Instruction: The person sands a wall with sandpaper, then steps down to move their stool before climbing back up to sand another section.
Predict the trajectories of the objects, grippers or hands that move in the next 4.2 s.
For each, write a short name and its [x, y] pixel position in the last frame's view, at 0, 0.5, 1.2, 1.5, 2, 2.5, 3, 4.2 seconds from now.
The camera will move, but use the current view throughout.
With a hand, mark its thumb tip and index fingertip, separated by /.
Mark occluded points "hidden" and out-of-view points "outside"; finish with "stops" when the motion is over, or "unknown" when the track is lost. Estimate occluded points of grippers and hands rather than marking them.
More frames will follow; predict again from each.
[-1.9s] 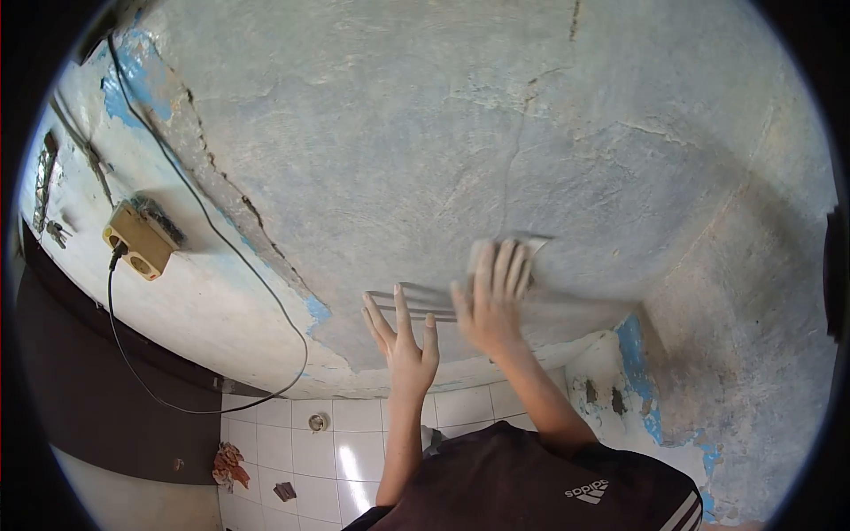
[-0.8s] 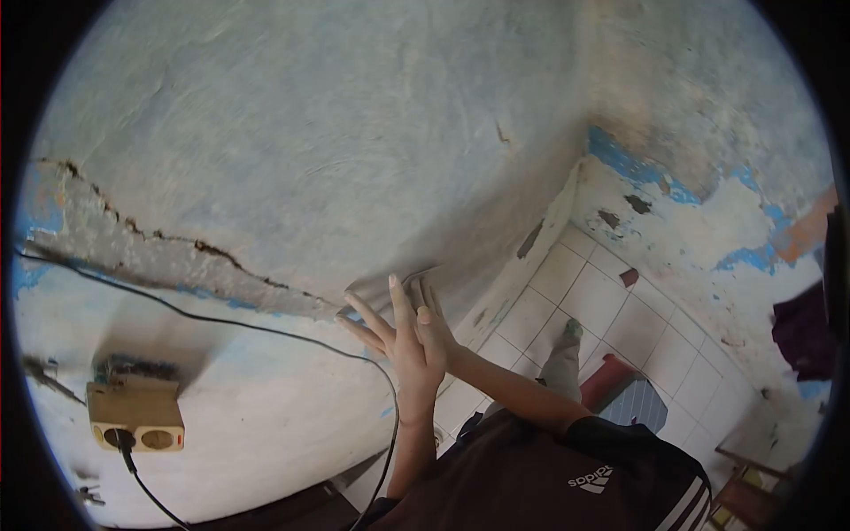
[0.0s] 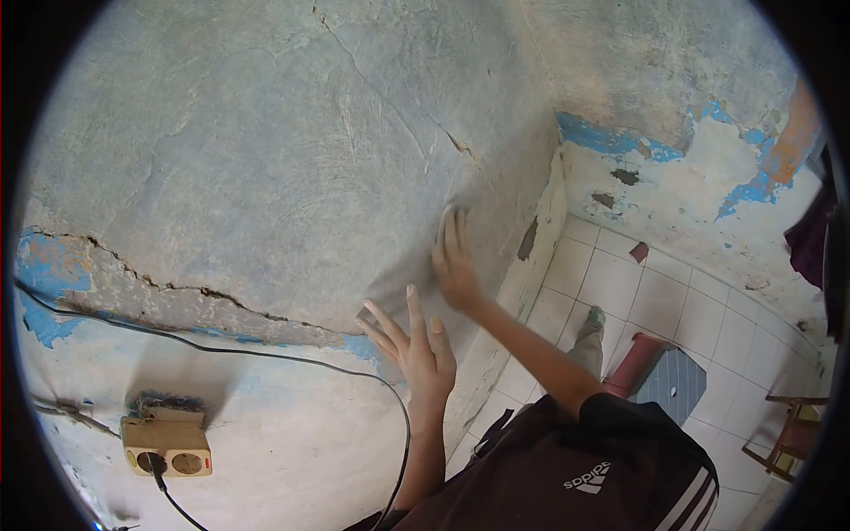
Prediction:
dusty folded sandpaper sheet: [452, 226] [440, 267] [469, 146] [469, 143] [491, 82] [498, 84] [502, 69] outside
left hand: [435, 324]/[414, 292] [435, 320]/[413, 289] [447, 246]/[417, 223] [456, 188]/[419, 173] [463, 162]/[419, 152] [486, 147]/[441, 130] [476, 118]/[422, 125] [511, 65]/[476, 62]
right hand: [435, 253]/[452, 216] [422, 293]/[436, 254] [450, 178]/[464, 142] [451, 185]/[455, 147] [472, 106]/[489, 83] [481, 111]/[498, 87] [489, 96]/[494, 72] [491, 1]/outside

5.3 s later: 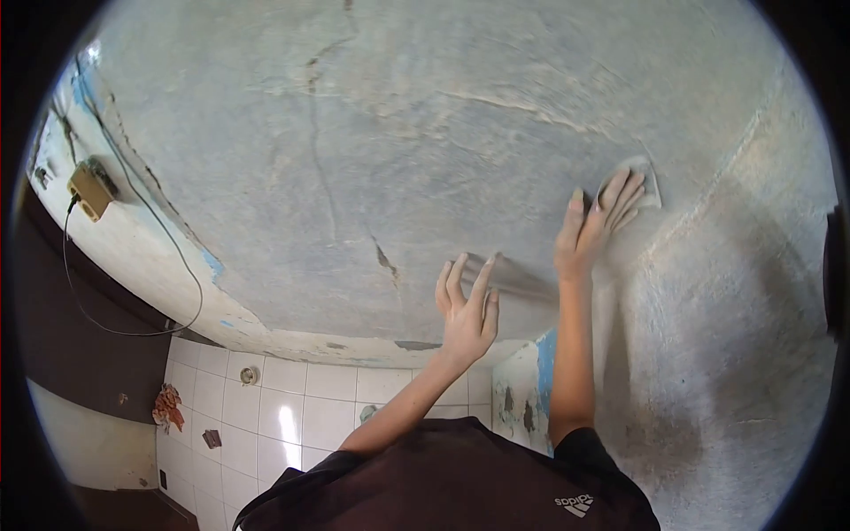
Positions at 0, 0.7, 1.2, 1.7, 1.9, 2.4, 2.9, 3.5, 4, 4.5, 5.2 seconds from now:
dusty folded sandpaper sheet: [627, 190] [386, 219] [343, 219] [338, 216] [352, 272] [338, 260] [316, 285] [328, 300] [335, 309] [426, 302] [454, 276]
left hand: [493, 296]/[489, 261] [291, 265]/[279, 235] [248, 267]/[232, 240] [268, 286]/[247, 255] [277, 288]/[256, 258] [278, 297]/[269, 270] [235, 267]/[223, 234] [280, 291]/[276, 258] [294, 294]/[286, 256] [339, 302]/[323, 260] [361, 304]/[342, 263]
right hand: [572, 198]/[621, 172] [339, 237]/[372, 202] [303, 238]/[326, 204] [300, 237]/[331, 201] [325, 287]/[346, 258] [306, 279]/[331, 250] [297, 284]/[317, 273] [306, 292]/[336, 297] [315, 300]/[346, 304] [409, 301]/[436, 294] [421, 289]/[448, 276]

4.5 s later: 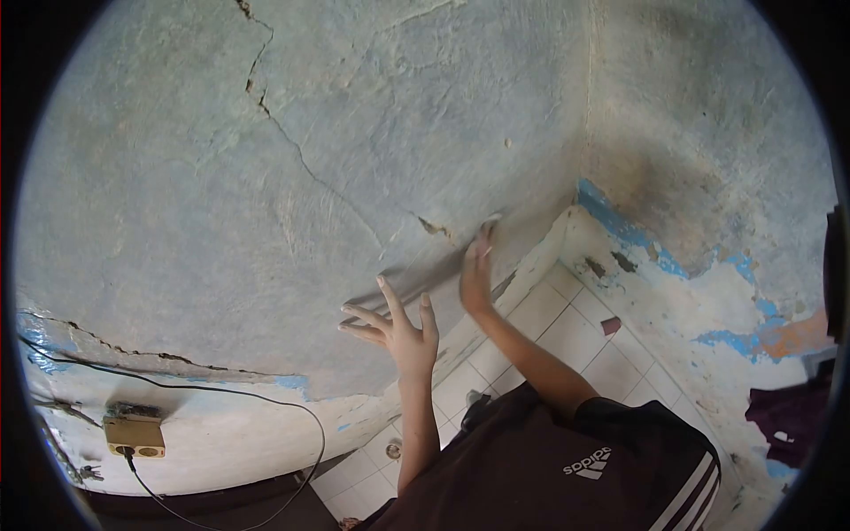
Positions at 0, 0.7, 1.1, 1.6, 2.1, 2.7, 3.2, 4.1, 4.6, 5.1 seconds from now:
dusty folded sandpaper sheet: [485, 235] [487, 193] [477, 133] [525, 139] [571, 231] [615, 286] [650, 334] [691, 441] [626, 488] [587, 474]
plastic stool with blue-grey top and red legs: [569, 435] [569, 435] [569, 435] [569, 435] [569, 435] [569, 435] [569, 435] [569, 435] [569, 435] [573, 470]
left hand: [424, 300]/[380, 280] [442, 285]/[397, 268] [441, 266]/[393, 257] [506, 228]/[452, 223] [561, 283]/[519, 267] [621, 326]/[592, 318] [653, 369]/[628, 371] [682, 463]/[660, 469] [627, 498]/[603, 499] [571, 492]/[547, 489]
right hand: [473, 246]/[484, 224] [474, 226]/[481, 199] [461, 179]/[457, 135] [520, 171]/[503, 135] [574, 260]/[561, 226] [624, 311]/[610, 288] [656, 355]/[644, 338] [692, 455]/[687, 447] [632, 497]/[621, 492] [589, 485]/[581, 478]

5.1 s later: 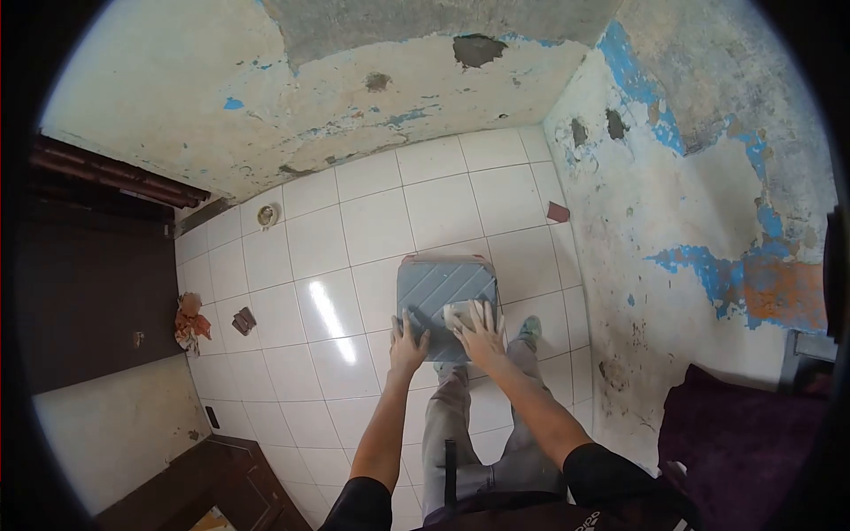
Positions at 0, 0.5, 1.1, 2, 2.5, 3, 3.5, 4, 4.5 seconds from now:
dusty folded sandpaper sheet: [465, 316] [477, 310] [547, 248] [596, 180] [684, 64] hidden hidden hidden hidden
plastic stool with blue-grey top and red legs: [448, 303] [451, 300] [519, 250] [534, 204] stops
left hand: [430, 333]/[403, 308] [450, 334]/[427, 302] [529, 286]/[512, 249] [545, 207]/[526, 169] outside unknown
right hand: [459, 335]/[455, 317] [472, 334]/[464, 312] [544, 271]/[538, 248] [596, 198]/[589, 178] [690, 88]/[677, 70] unknown

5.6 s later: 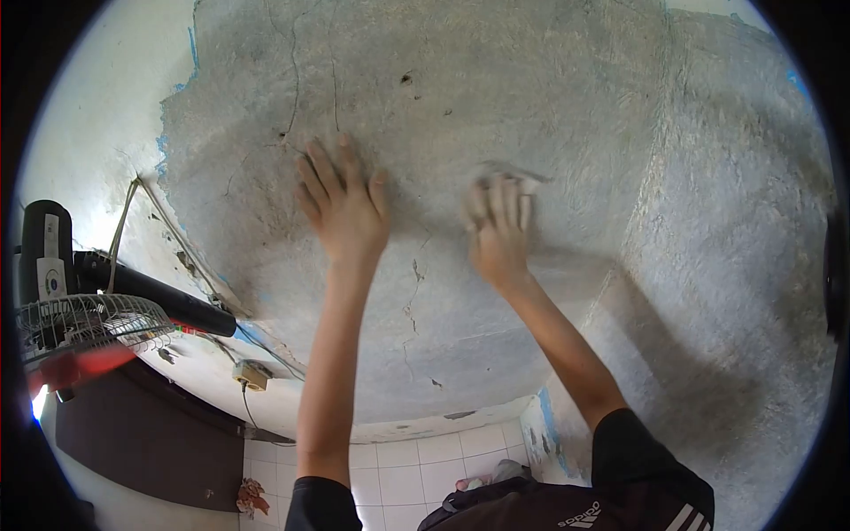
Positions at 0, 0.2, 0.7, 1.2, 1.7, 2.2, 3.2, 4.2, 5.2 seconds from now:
dusty folded sandpaper sheet: [505, 194] [542, 161] [440, 215] [445, 184] [448, 236] [442, 207] [539, 219] [597, 215] [608, 216]
left hand: [379, 173]/[343, 138] [415, 217]/[372, 185] [432, 246]/[389, 223] [397, 236]/[357, 216] [397, 239]/[354, 219] unknown
right hand: [470, 221]/[479, 183] [504, 185]/[524, 147] [437, 241]/[421, 209] [427, 214]/[423, 173] [427, 258]/[422, 223] [422, 240]/[419, 197] [497, 238]/[529, 207] [570, 229]/[594, 204] [583, 234]/[600, 208]

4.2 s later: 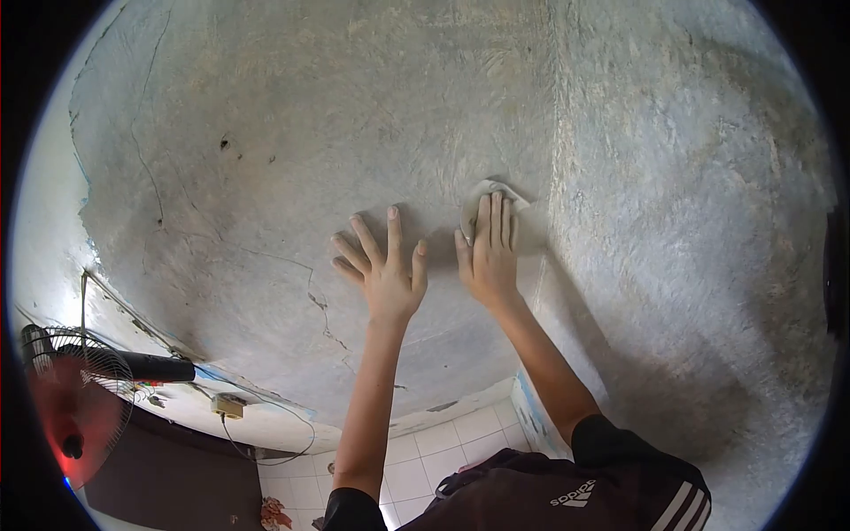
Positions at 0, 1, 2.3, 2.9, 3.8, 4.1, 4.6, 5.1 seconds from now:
dusty folded sandpaper sheet: [494, 207] [510, 205] [514, 208] [461, 222] [375, 248] [365, 242] [367, 246] [371, 277]
left hand: [422, 247]/[394, 214] [454, 247]/[435, 209] [418, 269]/[388, 245] [396, 295]/[359, 274] [322, 306]/[289, 279] [303, 304]/[265, 279] [323, 301]/[277, 277] [319, 302]/[278, 278]
right hand: [462, 231]/[490, 195] [480, 234]/[500, 197] [481, 230]/[508, 199] unknown

